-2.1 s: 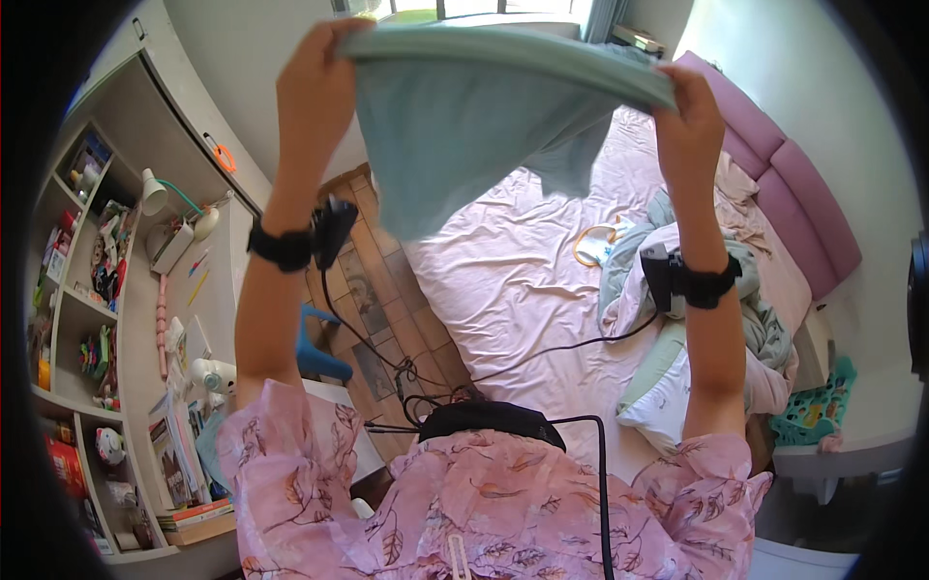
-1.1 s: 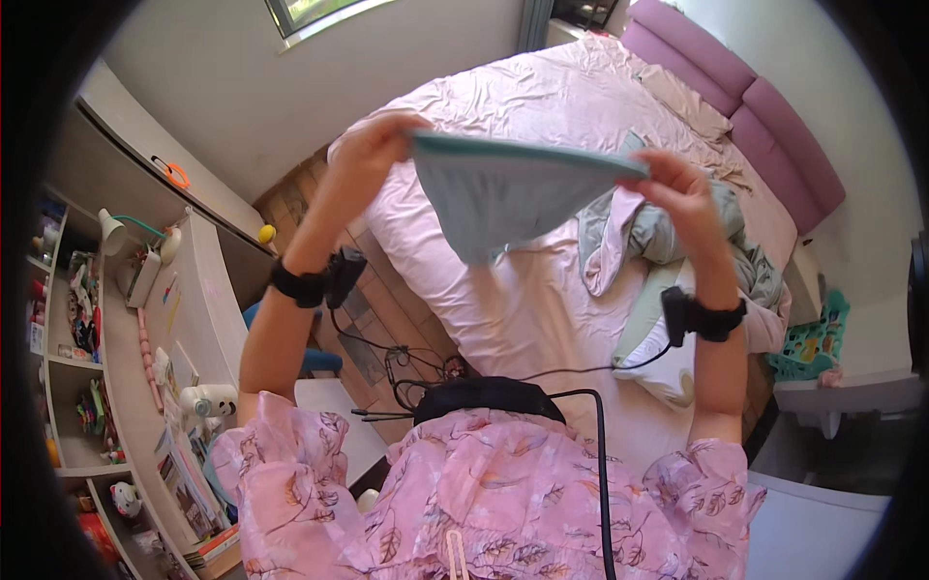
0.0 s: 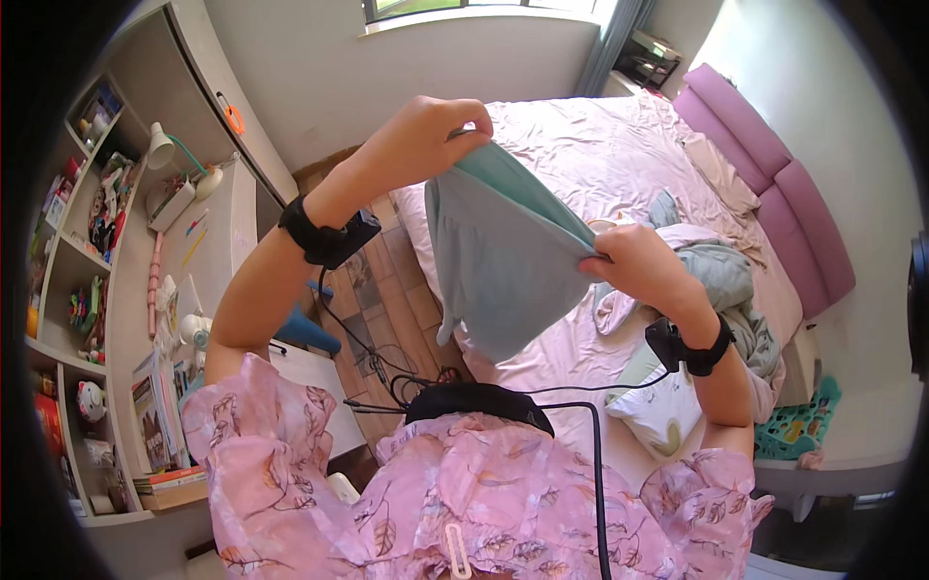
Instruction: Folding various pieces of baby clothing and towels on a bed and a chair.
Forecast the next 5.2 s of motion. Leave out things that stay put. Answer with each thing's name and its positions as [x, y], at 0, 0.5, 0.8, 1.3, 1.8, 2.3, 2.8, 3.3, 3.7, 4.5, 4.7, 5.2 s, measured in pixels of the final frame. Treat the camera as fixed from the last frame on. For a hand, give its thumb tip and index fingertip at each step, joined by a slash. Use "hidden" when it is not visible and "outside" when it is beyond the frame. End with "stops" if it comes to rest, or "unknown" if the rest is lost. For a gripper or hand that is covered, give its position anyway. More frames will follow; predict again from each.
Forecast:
light blue baby pants: [501, 249] [529, 220] [527, 210] [525, 186] [535, 178] [561, 188] [606, 174] [587, 200] [579, 188] [579, 150] [555, 217] [497, 325]
left hand: [485, 139]/[486, 134] [434, 172]/[442, 157] [463, 120]/[481, 120] [469, 131]/[473, 117] [530, 128]/[524, 117] [513, 193]/[510, 208] [525, 184]/[550, 214] [498, 180]/[499, 186] [474, 186]/[477, 179] [483, 128]/[484, 125] [469, 198]/[471, 195] [454, 369]/[455, 370]
right hand: [593, 267]/[601, 258] [660, 188]/[669, 188] [643, 184]/[638, 177] [657, 153]/[652, 141] [585, 125]/[579, 119] [612, 105]/[607, 86] [693, 92]/[684, 71] [713, 133]/[705, 111] [718, 126]/[712, 101] [690, 141]/[689, 126] [649, 253]/[645, 234] [546, 393]/[538, 385]

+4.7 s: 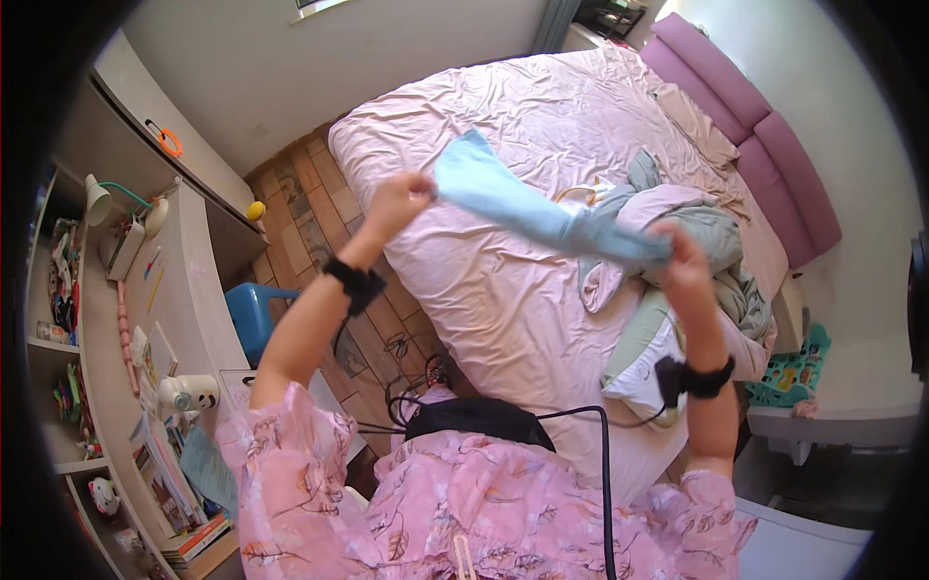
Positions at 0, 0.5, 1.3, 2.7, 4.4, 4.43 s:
light blue baby pants: [537, 215] [480, 317] [472, 275] [494, 323] stops
left hand: [432, 196]/[434, 190] [442, 366]/[443, 366] [455, 337]/[454, 329] [467, 283]/[467, 284] [476, 277]/[480, 277] [476, 278]/[479, 277]
right hand: [649, 256]/[646, 236] [540, 388]/[532, 381] [507, 321]/[502, 315] [480, 378]/[481, 380] [473, 377]/[478, 378] [473, 376]/[477, 378]

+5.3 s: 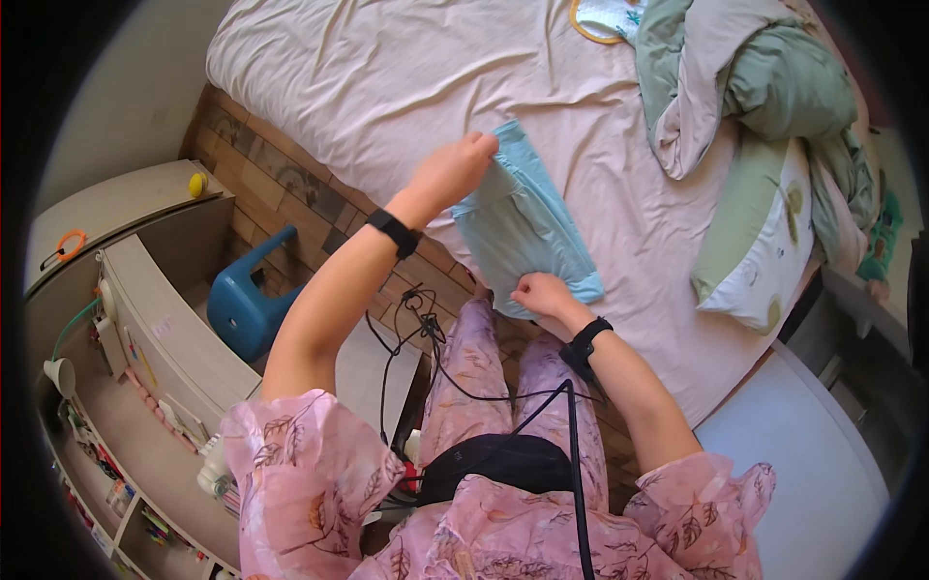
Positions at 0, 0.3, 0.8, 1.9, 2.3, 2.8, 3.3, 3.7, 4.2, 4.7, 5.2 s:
light blue baby pants: [525, 225] [522, 221] [522, 229] [508, 206] [504, 211] [502, 214] [521, 229] [510, 203] [521, 207] [418, 362] [454, 474]
left hand: [478, 174]/[477, 164] [484, 165]/[483, 142] [480, 158]/[487, 152] [552, 291]/[556, 249] [495, 277]/[486, 261] [504, 281]/[507, 267] [497, 316]/[503, 307] [444, 207]/[441, 196] [495, 192]/[486, 176] [433, 394]/[413, 377] [445, 491]/[437, 482]
right hand: [513, 298]/[522, 295] [513, 296]/[522, 294] [584, 272]/[596, 256] [565, 301]/[559, 294] [545, 245]/[545, 240] [552, 292]/[551, 278] [592, 290]/[594, 282] [543, 153]/[546, 145] [628, 269]/[630, 258] [612, 302]/[610, 295] [524, 380]/[520, 366]

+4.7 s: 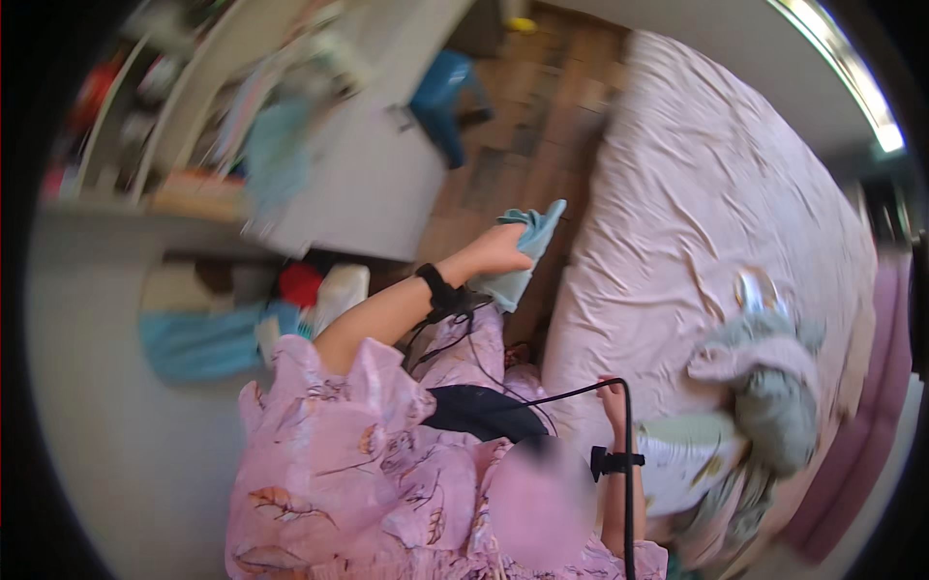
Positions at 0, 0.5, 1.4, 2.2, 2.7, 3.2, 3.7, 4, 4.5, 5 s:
light blue baby pants: [528, 246] [354, 329] [274, 302] [274, 302] [274, 302] [274, 302] hidden hidden hidden hidden
white printed baby vest with orange trim: [758, 294] [758, 294] [758, 294] [758, 294] [758, 294] [744, 286] [745, 218] [749, 147] hidden [747, 201]
left hand: [524, 264]/[520, 245] [341, 325]/[338, 315] [305, 328]/[312, 326] [396, 210]/[398, 213] [515, 249]/[516, 254] [553, 252]/[555, 262] [658, 213]/[670, 206] [732, 95]/[727, 100] unknown
right hand: [596, 379]/[595, 377] [521, 342]/[526, 335] [494, 338]/[503, 335] [667, 331]/[662, 330] [730, 296]/[743, 299] [703, 284]/[703, 280] [691, 245]/[713, 211] [789, 202]/[796, 195] unknown

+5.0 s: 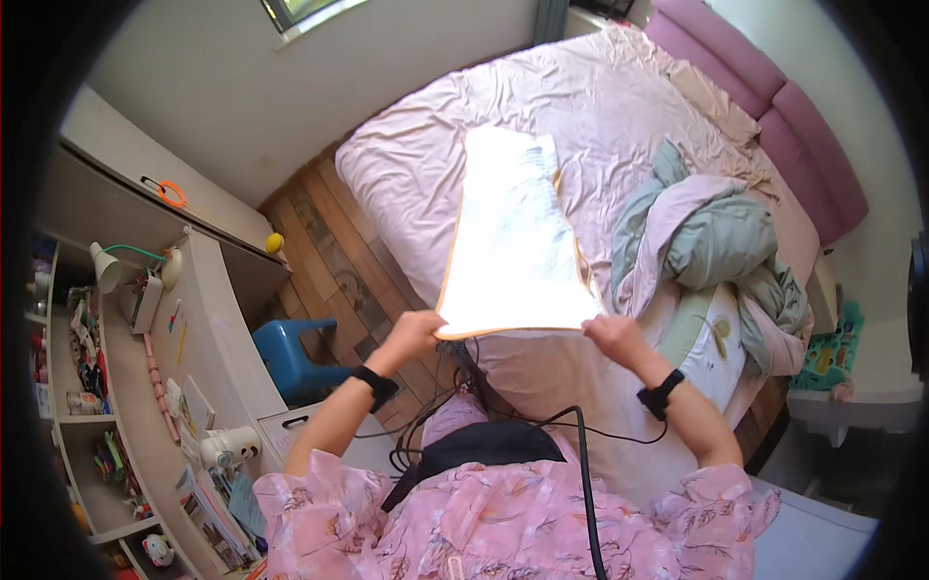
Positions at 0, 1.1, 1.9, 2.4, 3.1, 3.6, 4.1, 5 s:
white printed baby vest with orange trim: [512, 244] [524, 281] [528, 300] [522, 284] [519, 273] [522, 278] [533, 330] [530, 331]
left hand: [441, 335]/[444, 330] [469, 363]/[464, 362] [477, 397]/[477, 400] [456, 266]/[458, 270] [465, 225]/[468, 230] [463, 205]/[464, 208] [473, 331]/[478, 327] [486, 363]/[480, 358]
right hand: [591, 334]/[591, 333] [586, 367]/[594, 363] [610, 375]/[613, 377] [588, 261]/[586, 262] [603, 235]/[605, 235] [563, 205]/[564, 200] [594, 303]/[592, 299] [596, 357]/[603, 350]

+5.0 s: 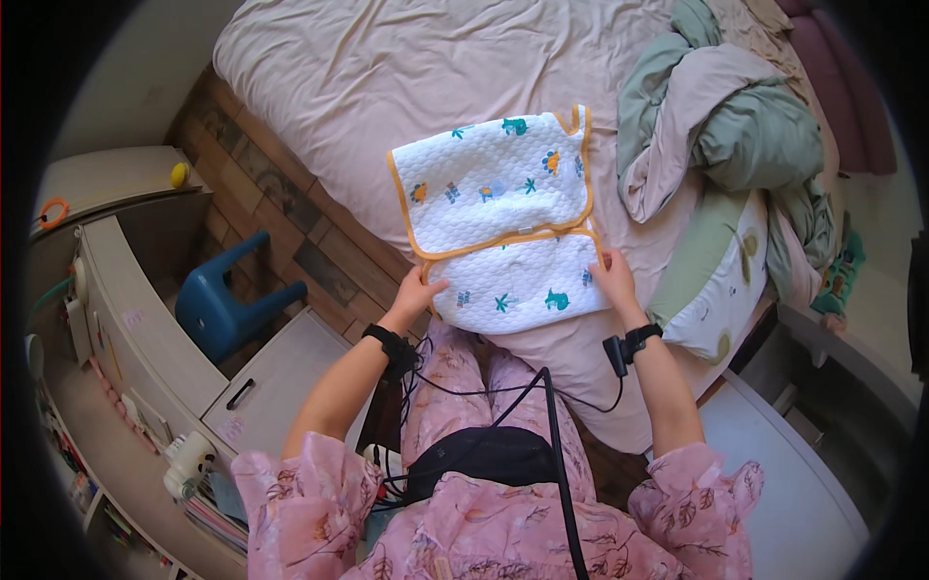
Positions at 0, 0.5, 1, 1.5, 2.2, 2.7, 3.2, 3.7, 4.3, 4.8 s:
white printed baby vest with orange trim: [502, 225] [507, 221] [500, 214] [500, 215] [495, 214] [499, 223] [496, 222] [495, 219] [503, 224] [494, 185]
left hand: [443, 281]/[436, 271] [445, 282]/[445, 278] [415, 219]/[413, 217] [426, 226]/[408, 224] [418, 229]/[413, 233] [427, 264]/[414, 254] [446, 308]/[445, 314] [446, 312]/[441, 315] [420, 286]/[421, 284] [389, 175]/[404, 179]
right hand: [593, 266]/[601, 254] [594, 258]/[600, 251] [587, 202]/[590, 197] [575, 208]/[577, 207] [575, 214]/[573, 208] [583, 234]/[579, 227] [591, 275]/[594, 275] [593, 275]/[599, 274] [624, 253]/[625, 249] [609, 132]/[601, 135]

